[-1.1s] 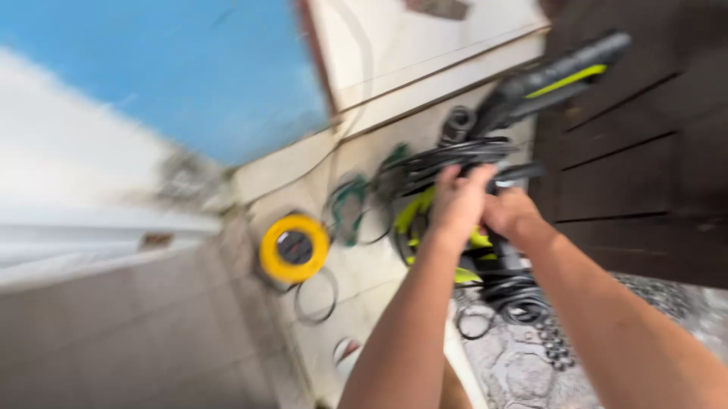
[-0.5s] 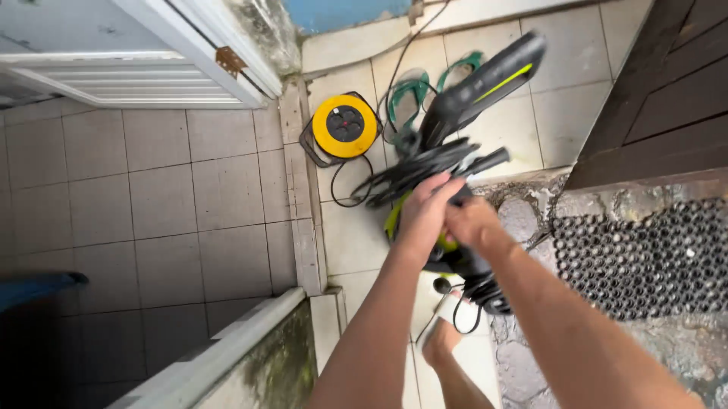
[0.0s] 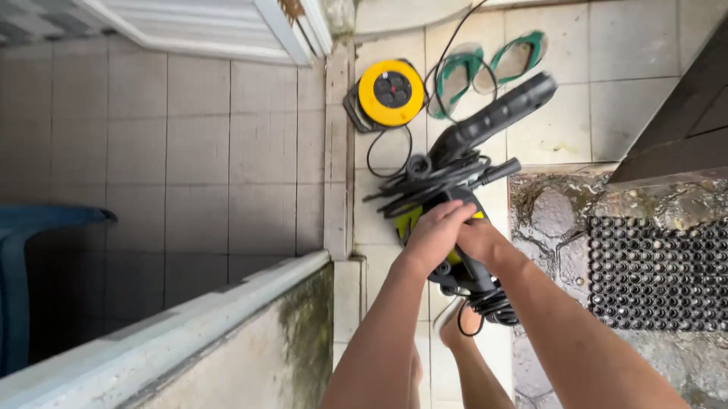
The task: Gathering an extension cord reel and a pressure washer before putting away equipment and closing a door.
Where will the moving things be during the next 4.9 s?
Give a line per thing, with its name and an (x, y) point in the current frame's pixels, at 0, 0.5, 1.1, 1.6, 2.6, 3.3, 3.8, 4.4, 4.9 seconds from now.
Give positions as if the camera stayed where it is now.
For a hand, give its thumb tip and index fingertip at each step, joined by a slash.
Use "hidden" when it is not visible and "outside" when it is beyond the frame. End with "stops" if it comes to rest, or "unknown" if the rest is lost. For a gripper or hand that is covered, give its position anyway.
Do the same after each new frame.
dark brown wooden door: (682, 119) (682, 119) hidden hidden outside hidden hidden hidden hidden
left hand: (466, 201)/(469, 202) (620, 74)/(578, 83) unknown
right hand: (450, 224)/(451, 236) outside unknown

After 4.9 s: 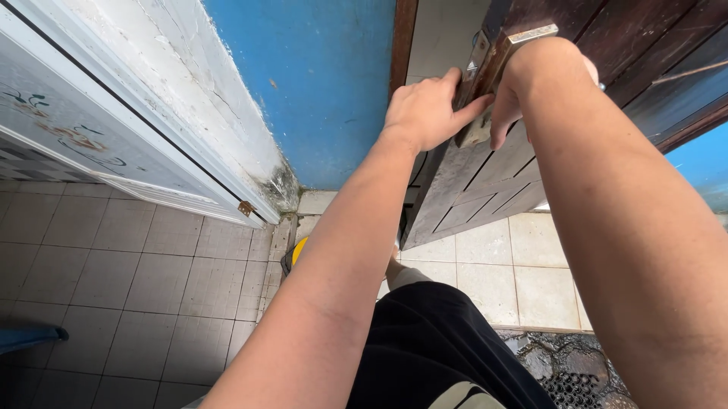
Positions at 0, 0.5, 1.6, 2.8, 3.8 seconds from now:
dark brown wooden door: (529, 142) (529, 139) (570, 70) (576, 60) (577, 68)
left hand: (491, 102)/(453, 90) (487, 92)/(447, 85) (451, 25)/(419, 29) (440, 2)/(429, 28) (469, 2)/(436, 10)
right hand: (498, 154)/(537, 137) (495, 144)/(496, 104) (462, 48)/(495, 39) (464, 34)/outside (482, 54)/outside

